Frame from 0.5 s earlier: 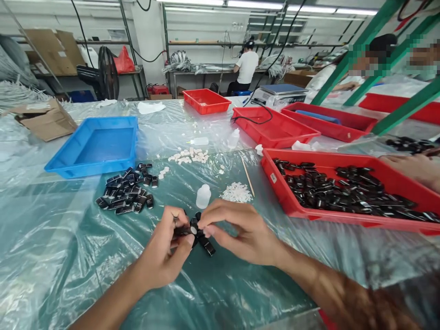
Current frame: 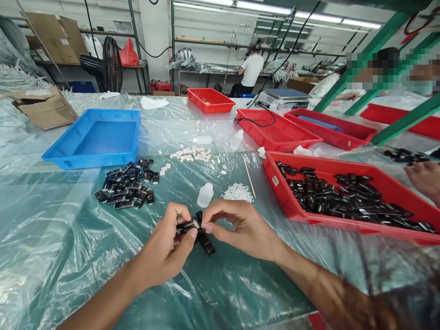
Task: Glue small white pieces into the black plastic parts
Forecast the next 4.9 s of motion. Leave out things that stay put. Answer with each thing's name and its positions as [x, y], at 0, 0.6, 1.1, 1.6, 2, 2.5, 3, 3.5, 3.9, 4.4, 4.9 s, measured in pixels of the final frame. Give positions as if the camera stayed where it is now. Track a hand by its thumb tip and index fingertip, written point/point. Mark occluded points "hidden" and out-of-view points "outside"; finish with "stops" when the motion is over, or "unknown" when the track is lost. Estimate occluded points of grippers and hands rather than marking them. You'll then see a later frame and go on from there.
translucent glue bottle: [205, 195] [205, 195] [205, 195] [205, 195] [205, 195] [205, 195] [205, 195] [205, 195] [212, 193] [213, 203] [217, 207]
black plastic part: [186, 226] [188, 230] [190, 239] [193, 249] [176, 232] [156, 212] hidden hidden hidden hidden hidden
black plastic part: hidden hidden hidden [179, 213] [179, 213] [179, 213] [179, 213] [182, 211] [185, 209] [180, 203] [179, 205]
small white piece: [197, 224] [199, 228] [202, 239] [203, 248] [200, 250] hidden hidden hidden hidden hidden hidden
left hand: [197, 226]/[187, 226] [199, 232]/[188, 231] [201, 241]/[190, 236] [201, 250]/[189, 244] unknown
right hand: [202, 227]/[204, 231] [201, 239]/[200, 230] [203, 250]/[204, 238] [202, 262]/[203, 244] [198, 263]/[203, 249] [247, 180]/[236, 185] [235, 167]/[236, 167] [219, 201]/[213, 190] [206, 204]/[201, 189] [209, 212]/[204, 199] [211, 215]/[206, 201]

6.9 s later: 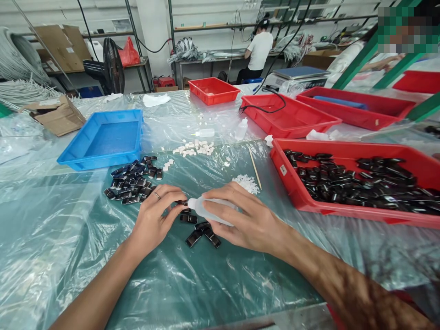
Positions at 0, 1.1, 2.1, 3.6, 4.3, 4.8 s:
translucent glue bottle: [212, 209] [220, 192] [211, 207] [213, 210] [218, 206] [207, 181]
black plastic part: [181, 203] [176, 195] [180, 202] [182, 204] [182, 203] [180, 199]
left hand: [184, 203]/[188, 201] [179, 196]/[190, 186] [184, 202]/[190, 201] [182, 203]/[190, 203] [183, 204]/[189, 203] [183, 201]/[186, 198]
right hand: [212, 212]/[200, 212] [210, 202]/[213, 187] [209, 210]/[197, 207] [212, 213]/[200, 209] [215, 209]/[208, 203] [205, 188]/[206, 175]

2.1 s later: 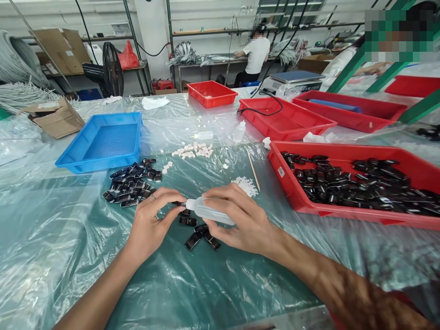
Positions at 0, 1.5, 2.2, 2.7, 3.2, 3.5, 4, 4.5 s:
translucent glue bottle: [211, 210] [213, 213] [217, 209] [207, 184] [203, 182] stops
black plastic part: [179, 204] [182, 206] [182, 206] [179, 202] [180, 203] [184, 207] [187, 206] [189, 205]
right hand: [209, 212]/[197, 210] [212, 216]/[200, 212] [214, 212]/[208, 206] [205, 191]/[205, 178] [227, 173]/[222, 172] [228, 164]/[225, 160] [223, 160]/[224, 158] [205, 184]/[208, 182]

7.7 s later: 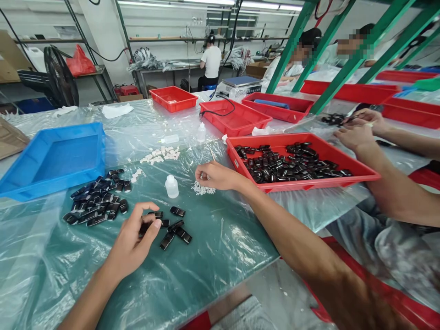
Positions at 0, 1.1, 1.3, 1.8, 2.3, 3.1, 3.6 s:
black plastic part: [145, 227] [156, 225] [159, 229] [160, 235] [161, 233] [160, 234] [159, 237]
small white piece: hidden [164, 230] [166, 233] [168, 238] [168, 238] [168, 242] [168, 243]
left hand: [159, 218]/[158, 212] [164, 222]/[161, 221] [167, 223]/[162, 225] [165, 227]/[155, 236] [167, 227]/[155, 235] [166, 230]/[154, 236] [165, 233]/[155, 237]
right hand: [202, 180]/[198, 184] [171, 233]/[176, 238] [172, 231]/[176, 238] [170, 235]/[174, 240] [168, 235]/[172, 238] [166, 240]/[172, 240] [166, 242]/[171, 242]

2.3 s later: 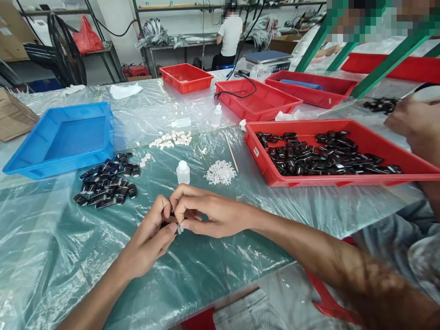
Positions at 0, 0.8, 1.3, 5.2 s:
black plastic part: [171, 223] [171, 224] [170, 227] [122, 200]
left hand: [178, 217]/[165, 224] [178, 220]/[164, 225] [176, 223]/[165, 226] [135, 190]/[118, 194]
right hand: [180, 226]/[185, 230] [179, 231]/[184, 232] [178, 235]/[183, 234] [214, 138]/[215, 144]

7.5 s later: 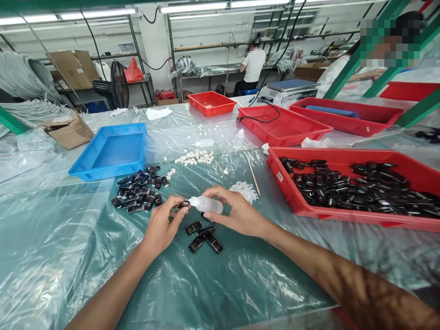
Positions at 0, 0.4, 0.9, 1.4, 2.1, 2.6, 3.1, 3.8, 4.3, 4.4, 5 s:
translucent glue bottle: [207, 204] [208, 204] [208, 207] [208, 207] [206, 217] [209, 216] [210, 216] [216, 202] [216, 208] [214, 211] [212, 219]
black plastic part: [183, 204] [180, 202] [179, 205] [181, 205] [184, 210] [186, 211] [185, 210] [181, 208] [184, 209] [184, 209] [189, 213]
left hand: [187, 206]/[186, 206] [183, 206]/[184, 203] [185, 208]/[187, 205] [185, 210]/[191, 207] [187, 213]/[193, 211] [186, 213]/[192, 210] [187, 212]/[193, 210] [182, 209]/[189, 212] [186, 212]/[194, 206] [185, 212]/[194, 207] [187, 213]/[200, 212]
right hand: [203, 214]/[200, 201] [205, 212]/[198, 199] [204, 216]/[198, 201] [205, 217]/[200, 205] [208, 225]/[193, 209] [208, 223]/[195, 212] [209, 223]/[199, 212] [208, 208]/[212, 197] [209, 215]/[210, 203] [209, 217]/[208, 206] [213, 225]/[203, 217]

